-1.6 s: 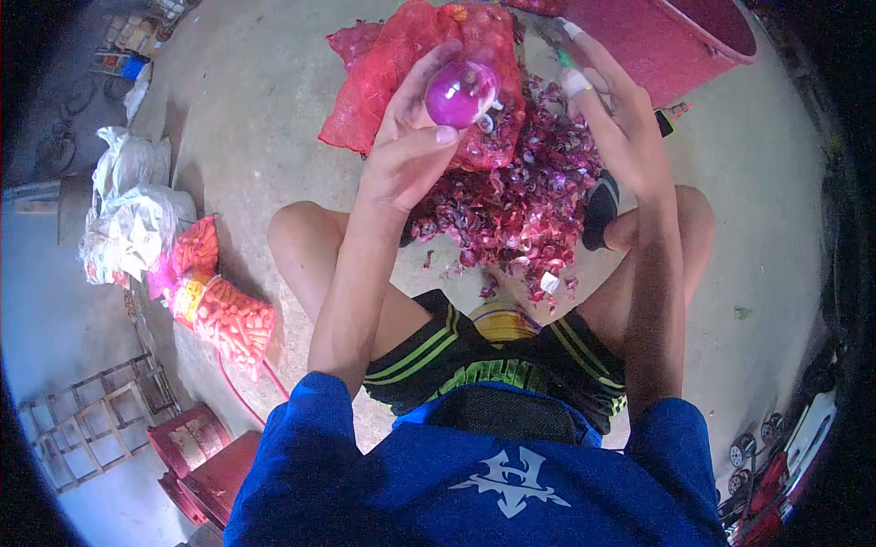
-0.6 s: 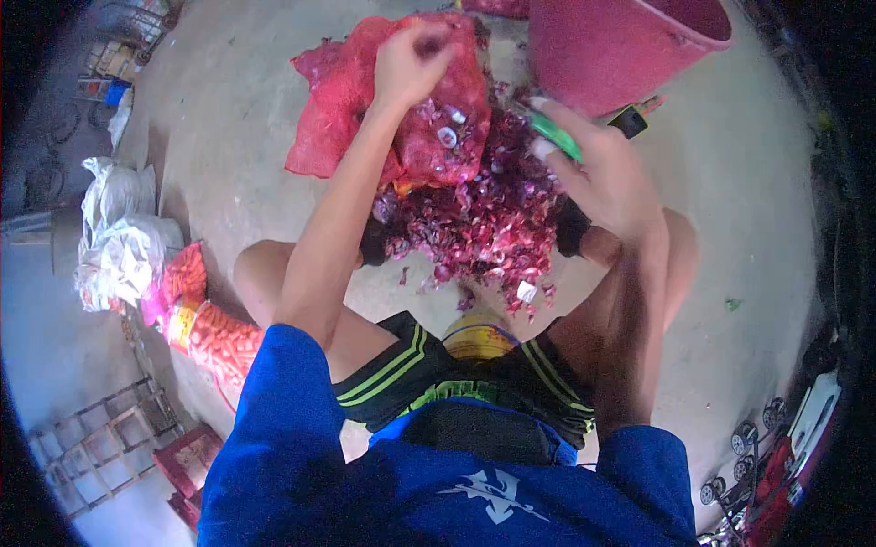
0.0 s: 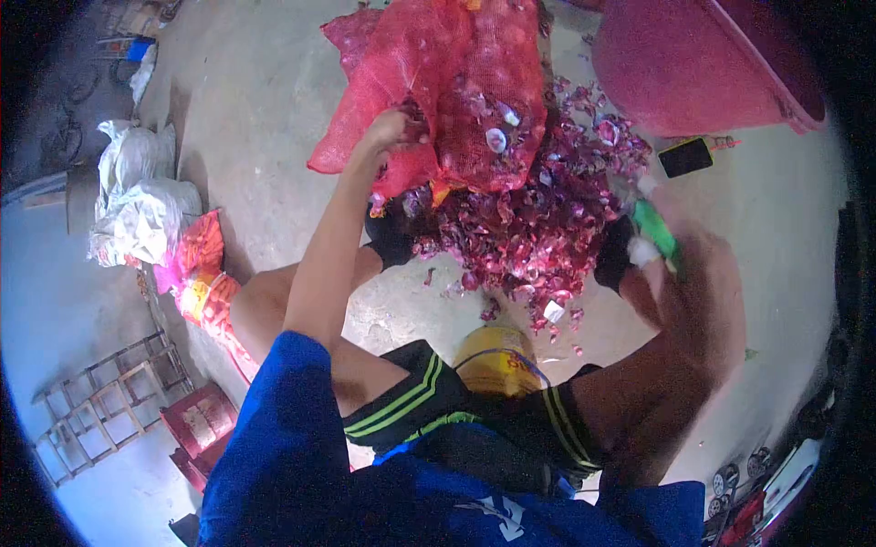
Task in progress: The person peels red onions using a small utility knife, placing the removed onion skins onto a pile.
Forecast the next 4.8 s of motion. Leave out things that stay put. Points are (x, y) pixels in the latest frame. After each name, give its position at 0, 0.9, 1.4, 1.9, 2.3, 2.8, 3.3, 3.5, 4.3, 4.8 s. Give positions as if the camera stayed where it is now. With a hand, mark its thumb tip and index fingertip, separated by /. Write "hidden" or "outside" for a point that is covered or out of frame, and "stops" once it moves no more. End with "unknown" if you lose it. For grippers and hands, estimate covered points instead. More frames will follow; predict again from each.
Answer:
green utility knife: (652, 226) (635, 195) (573, 266) (512, 303) (573, 216) (515, 285) (501, 263) (493, 259) (555, 200) (682, 171)
small red onion: hidden hidden (360, 183) (445, 241) (457, 236) (452, 230) (439, 231) (438, 239) (414, 204) (398, 194)
left hand: (410, 115)/(418, 119) (396, 69)/(388, 58) (388, 222)/(365, 156) (460, 281)/(458, 183) (465, 287)/(458, 189) (468, 278)/(438, 188) (457, 276)/(428, 203) (450, 284)/(431, 197) (382, 281)/(399, 140) (399, 253)/(392, 139)
right hand: (648, 247)/(651, 184) (636, 230)/(636, 168) (573, 281)/(566, 207) (520, 311)/(484, 251) (579, 230)/(581, 153) (530, 299)/(534, 203) (516, 284)/(489, 201) (510, 281)/(480, 207) (559, 237)/(548, 151) (672, 198)/(678, 103)

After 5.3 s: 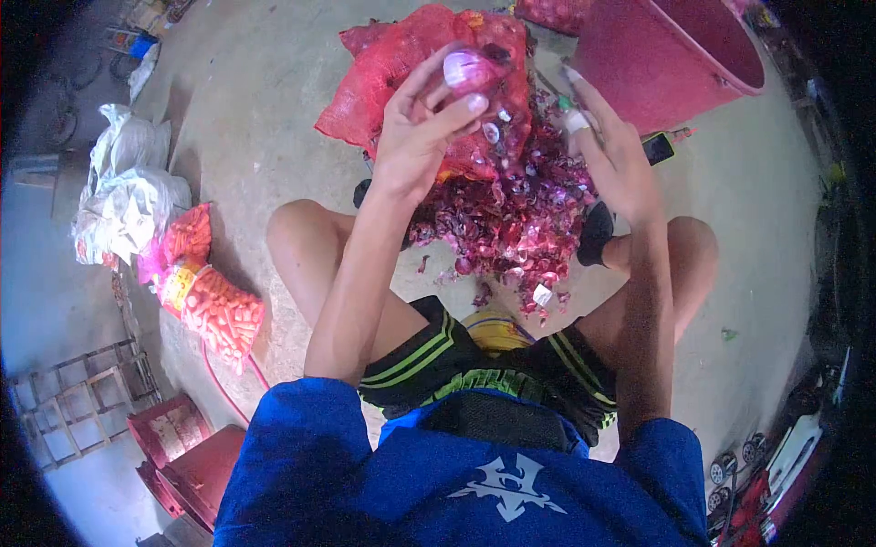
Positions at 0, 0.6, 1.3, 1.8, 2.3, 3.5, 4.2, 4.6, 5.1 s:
green utility knife: (564, 105) (539, 119) (554, 121) (541, 115) (541, 128) (540, 103) (605, 83) (606, 99) (615, 105)
small red onion: (471, 74) (478, 74) (481, 83) (491, 98) (487, 95) (504, 93) (509, 91) (525, 126) (533, 133)
left hand: (474, 97)/(457, 52) (493, 109)/(461, 49) (490, 102)/(474, 62) (483, 105)/(497, 79) (478, 106)/(489, 78) (499, 106)/(495, 61) (506, 129)/(498, 56) (539, 146)/(524, 86) (521, 113)/(525, 88)
right hand: (572, 121)/(572, 80) (541, 136)/(547, 68) (563, 136)/(542, 91) (559, 136)/(532, 86) (553, 146)/(532, 89) (553, 123)/(534, 79) (592, 96)/(591, 56) (558, 110)/(571, 81) (568, 110)/(576, 86)

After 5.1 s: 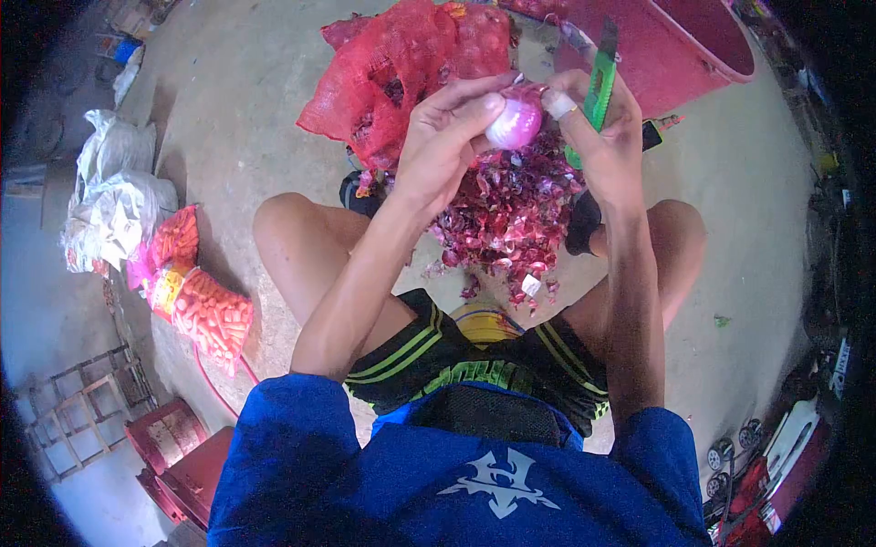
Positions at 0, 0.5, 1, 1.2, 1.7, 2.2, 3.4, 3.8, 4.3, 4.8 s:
green utility knife: (598, 90) (598, 94) (617, 91) (624, 92) (598, 104) (605, 104) (529, 102) (556, 74) (577, 67) (502, 123)
small red onion: (513, 120) (511, 123) (531, 111) (537, 112) (510, 136) (515, 130) (471, 97) (476, 87) (455, 87) (447, 83)
left hand: (499, 101)/(504, 75) (504, 98)/(503, 75) (525, 138)/(525, 70) (522, 148)/(531, 67) (511, 113)/(510, 84) (523, 141)/(524, 92) (505, 125)/(465, 53) (479, 112)/(476, 52) (438, 86)/(457, 50) (412, 77)/(449, 70)
right hand: (549, 97)/(557, 72) (547, 99)/(556, 74) (569, 91)/(586, 44) (583, 92)/(596, 46) (546, 121)/(553, 85) (551, 118)/(560, 79) (539, 130)/(517, 74) (560, 94)/(550, 53) (591, 85)/(585, 45) (518, 144)/(502, 69)

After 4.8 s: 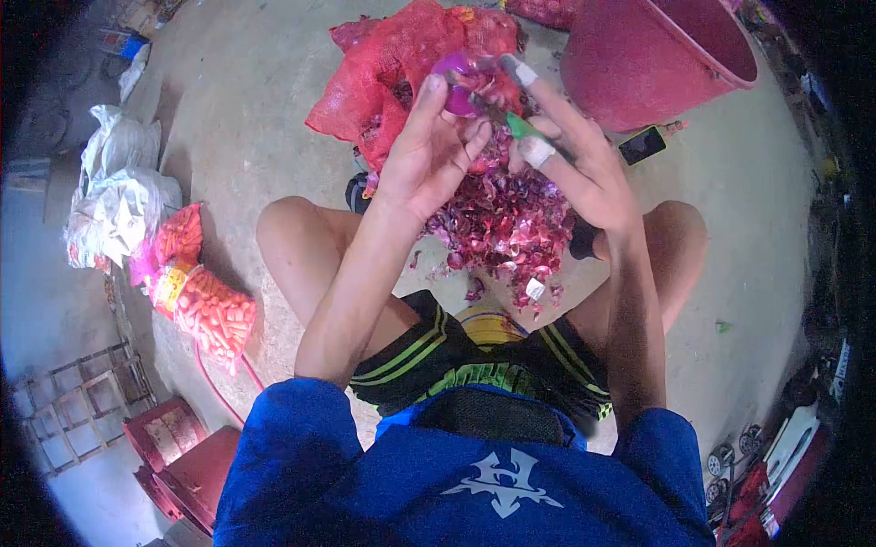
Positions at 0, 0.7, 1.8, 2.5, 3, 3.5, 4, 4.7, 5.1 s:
green utility knife: (516, 124) (639, 71) (522, 121) (520, 133) (571, 73) (528, 107) (522, 113) (579, 110) (600, 110)
small red onion: (461, 85) (482, 96) (471, 89) (475, 110) (492, 114) (444, 70) (481, 90) (569, 162) hidden
left hand: (427, 78)/(462, 72) (448, 87)/(474, 60) (432, 65)/(473, 75) (444, 69)/(483, 108) (456, 81)/(499, 94) (417, 70)/(445, 58) (495, 120)/(469, 63) (559, 185)/(596, 113) outside
right hand: (531, 145)/(516, 72) (615, 82)/(619, 36) (535, 141)/(524, 70) (524, 150)/(502, 92) (571, 100)/(564, 60) (539, 129)/(550, 59) (527, 132)/(540, 56) (527, 164)/(531, 150) (605, 115)/(605, 88)

